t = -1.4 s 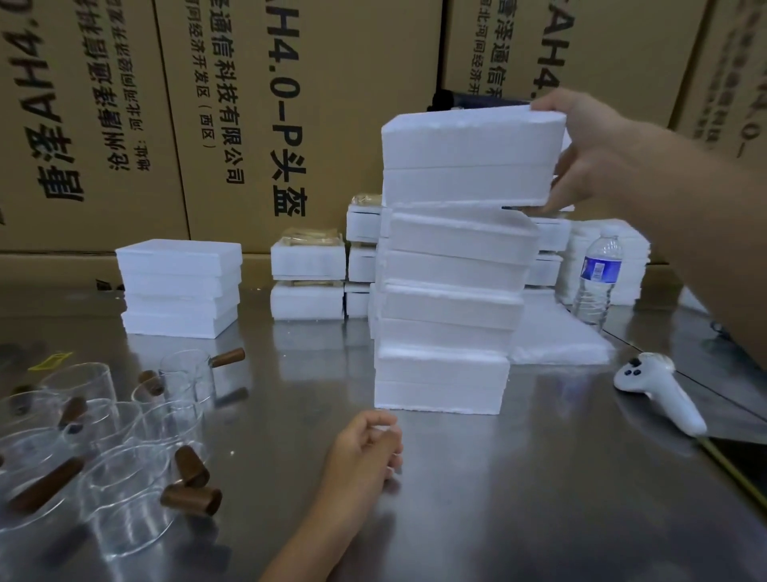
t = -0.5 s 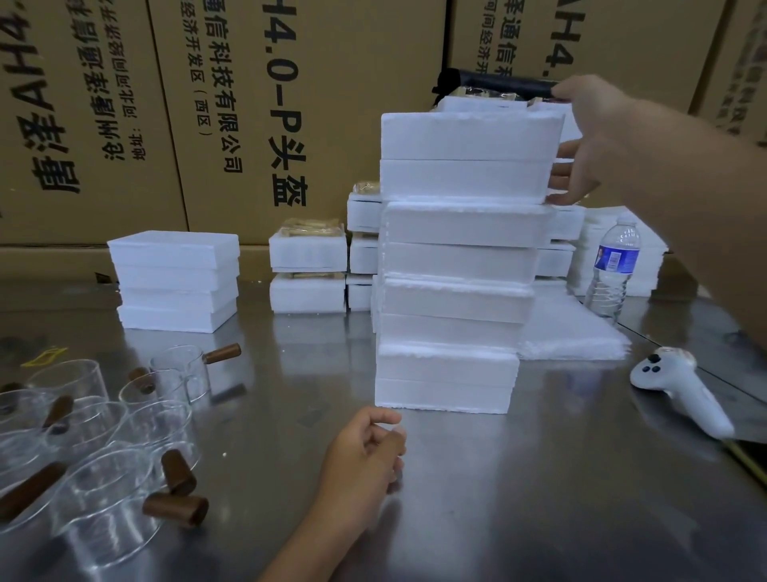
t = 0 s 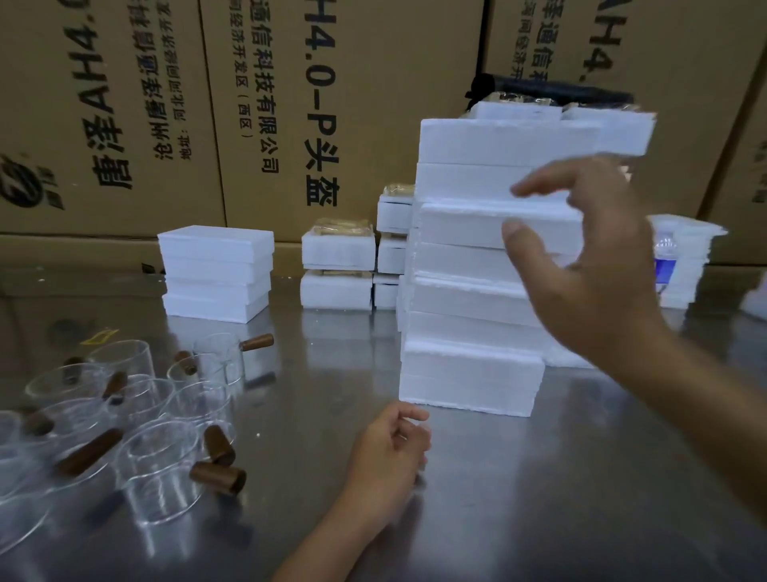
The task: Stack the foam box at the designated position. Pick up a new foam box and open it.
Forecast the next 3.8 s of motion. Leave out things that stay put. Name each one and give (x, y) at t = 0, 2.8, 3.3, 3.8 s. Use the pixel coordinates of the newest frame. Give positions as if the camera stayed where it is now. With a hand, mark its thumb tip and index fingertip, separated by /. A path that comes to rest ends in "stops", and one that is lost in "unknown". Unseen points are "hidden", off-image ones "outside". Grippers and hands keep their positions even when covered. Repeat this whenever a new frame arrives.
white foam box lid: (217, 242) (407, 359) (463, 409) (484, 319)
white foam box base: (217, 271) (381, 424) (437, 466) (484, 440)
left hand: (418, 427)/(427, 421) (463, 497)/(515, 351) (532, 551)/(537, 413) (505, 352)/(485, 294)

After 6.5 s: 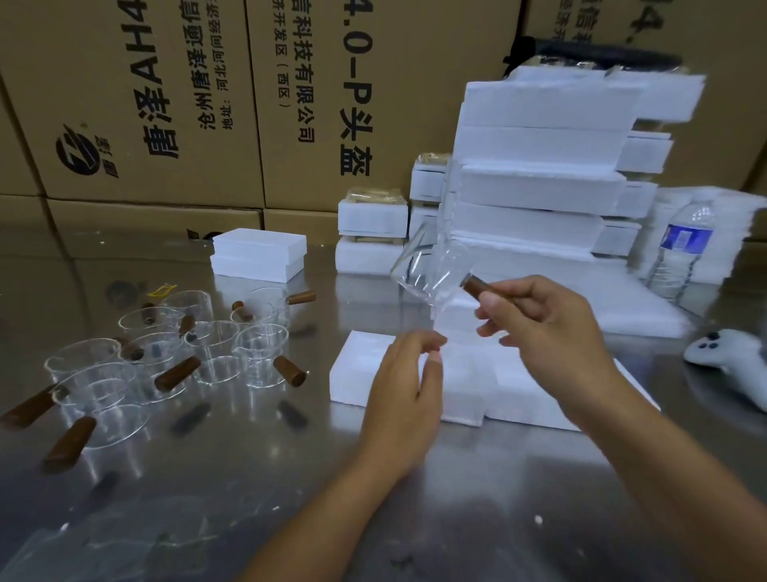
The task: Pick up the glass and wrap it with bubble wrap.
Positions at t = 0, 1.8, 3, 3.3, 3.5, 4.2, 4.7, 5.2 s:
glass cup with wooden handle: (431, 266) (444, 319) (384, 293) (423, 297) (459, 320) (593, 258) (595, 261) (575, 270)
bubble wrap sheet: hidden (630, 304) (491, 360) (496, 393) (496, 393) (496, 393) (514, 400) (501, 360)
left hand: (433, 350)/(448, 343) (427, 296)/(451, 301) (365, 275)/(395, 273) (407, 278)/(429, 279) (456, 307)/(454, 287) (533, 351)/(538, 343) (577, 373)/(564, 372) (470, 326)/(475, 327)
right hand: (479, 293)/(482, 291) (607, 308)/(605, 316) (452, 398)/(454, 408) (493, 356)/(520, 312) (511, 353)/(505, 330) (608, 304)/(598, 294) (611, 308)/(605, 298) (597, 312)/(590, 300)

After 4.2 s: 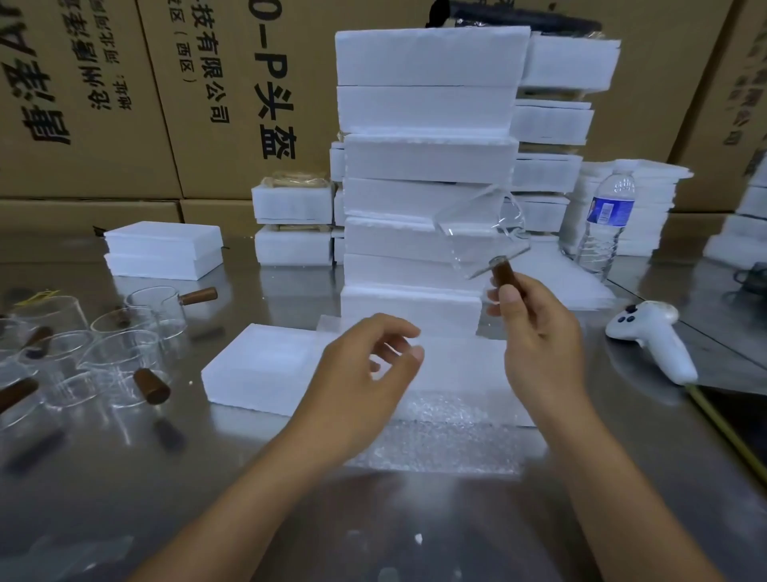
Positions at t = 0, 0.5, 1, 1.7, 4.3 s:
glass cup with wooden handle: (482, 232) (486, 235) (466, 247) (397, 300) (359, 337)
bubble wrap sheet: (419, 402) (402, 399) (385, 355) (316, 336) (394, 348)
left hand: (418, 342)/(424, 333) (476, 361)/(468, 360) (357, 317)/(361, 318) (327, 304)/(334, 303) (358, 324)/(375, 316)
right hand: (503, 283)/(492, 273) (509, 287)/(502, 277) (494, 293)/(486, 279) (449, 322)/(443, 309) (422, 347)/(400, 351)

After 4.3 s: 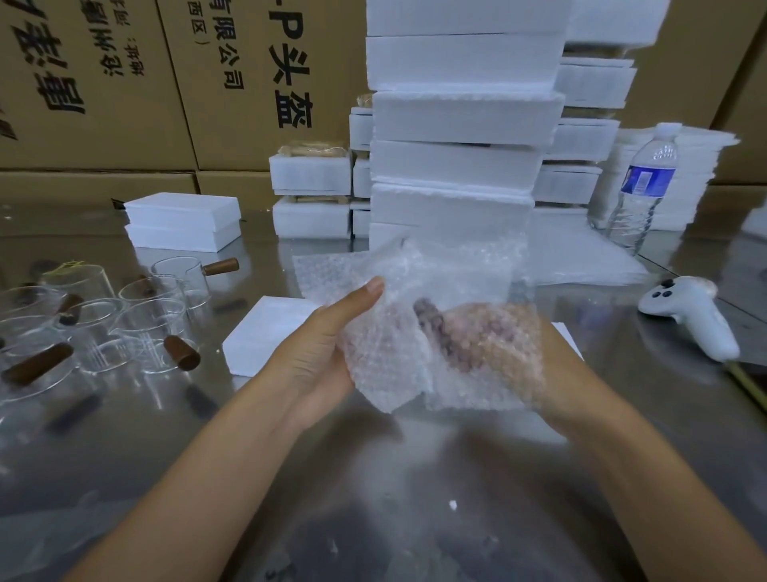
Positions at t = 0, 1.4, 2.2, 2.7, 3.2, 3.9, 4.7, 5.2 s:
glass cup with wooden handle: (389, 306) (349, 272) (364, 295) (382, 312) (376, 314) (399, 331) (409, 336) (405, 335)
bubble wrap sheet: (425, 318) (401, 227) (423, 269) (443, 266) (432, 275) (440, 289) (421, 324) (410, 335)
left hand: (392, 291)/(407, 284) (334, 274)/(366, 241) (396, 288)/(373, 262) (416, 331)/(407, 278) (402, 320)/(390, 262) (426, 344)/(413, 269) (451, 350)/(431, 297) (446, 347)/(422, 313)
right hand: (453, 318)/(429, 323) (498, 140)/(501, 142) (433, 277)/(426, 280) (452, 267)/(450, 276) (482, 258)/(443, 255) (454, 283)/(462, 283) (435, 305)/(443, 285) (436, 290)/(440, 285)

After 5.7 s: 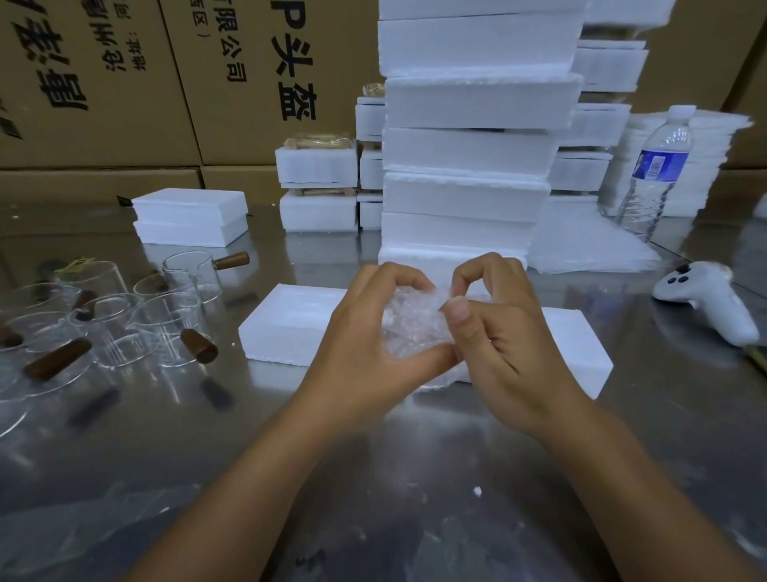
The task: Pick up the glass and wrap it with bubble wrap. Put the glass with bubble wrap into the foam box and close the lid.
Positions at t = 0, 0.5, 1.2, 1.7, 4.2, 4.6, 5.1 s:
white foam box lid: (316, 328) (316, 328) (316, 328) (316, 328) (371, 203) (443, 228) (463, 292)
glass cup with wooden handle: (419, 326) (412, 309) (460, 292) (463, 298) hidden hidden hidden
bubble wrap sheet: (423, 326) (428, 304) (475, 292) (472, 299) hidden hidden hidden
left hand: (473, 339)/(437, 290) (440, 302)/(429, 306) (392, 270)/(403, 263) (418, 285)/(424, 274) (260, 232)/(279, 211) (330, 243)/(338, 194) (372, 281)/(377, 283)
right hand: (457, 286)/(445, 350) (477, 260)/(474, 258) (541, 246)/(518, 265) (529, 263)/(521, 279) (563, 243)/(538, 255) (561, 235)/(531, 241) (542, 262)/(524, 264)

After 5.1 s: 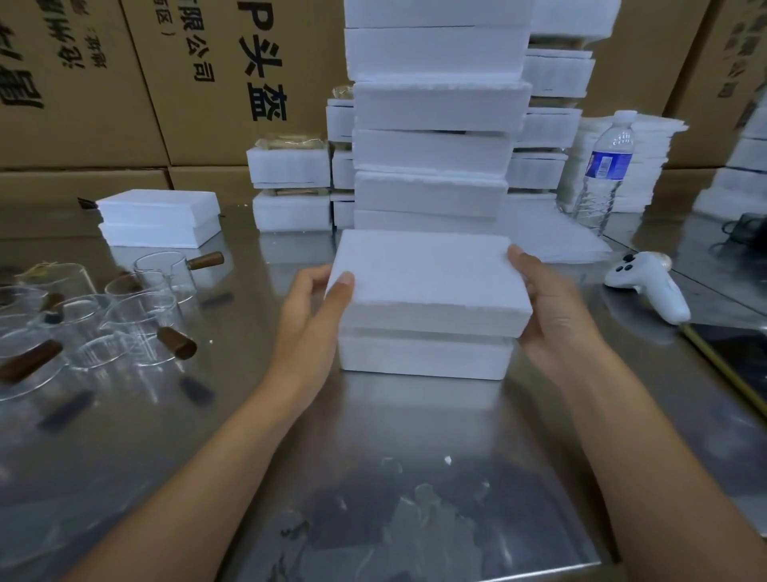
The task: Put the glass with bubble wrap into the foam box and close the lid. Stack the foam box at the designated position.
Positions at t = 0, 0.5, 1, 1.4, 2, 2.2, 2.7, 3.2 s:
white foam box lid: (431, 282) (434, 298) (402, 306) (348, 302) (283, 287) (279, 283) (271, 275) (289, 253)
white foam box base: (427, 352) (426, 357) (397, 364) (341, 360) (278, 341) (275, 334) (274, 323) (291, 293)
left hand: (346, 273)/(351, 276) (361, 278)/(362, 261) (319, 288)/(313, 273) (265, 285)/(278, 266) (285, 320)/(277, 255) (272, 314)/(268, 255) (255, 315)/(257, 252) (269, 285)/(278, 233)
right hand: (501, 253)/(487, 255) (488, 277)/(490, 288) (466, 283)/(457, 305) (412, 282)/(400, 301) (366, 265)/(334, 290) (354, 264)/(321, 294) (353, 289)/(337, 308) (352, 288)/(343, 314)

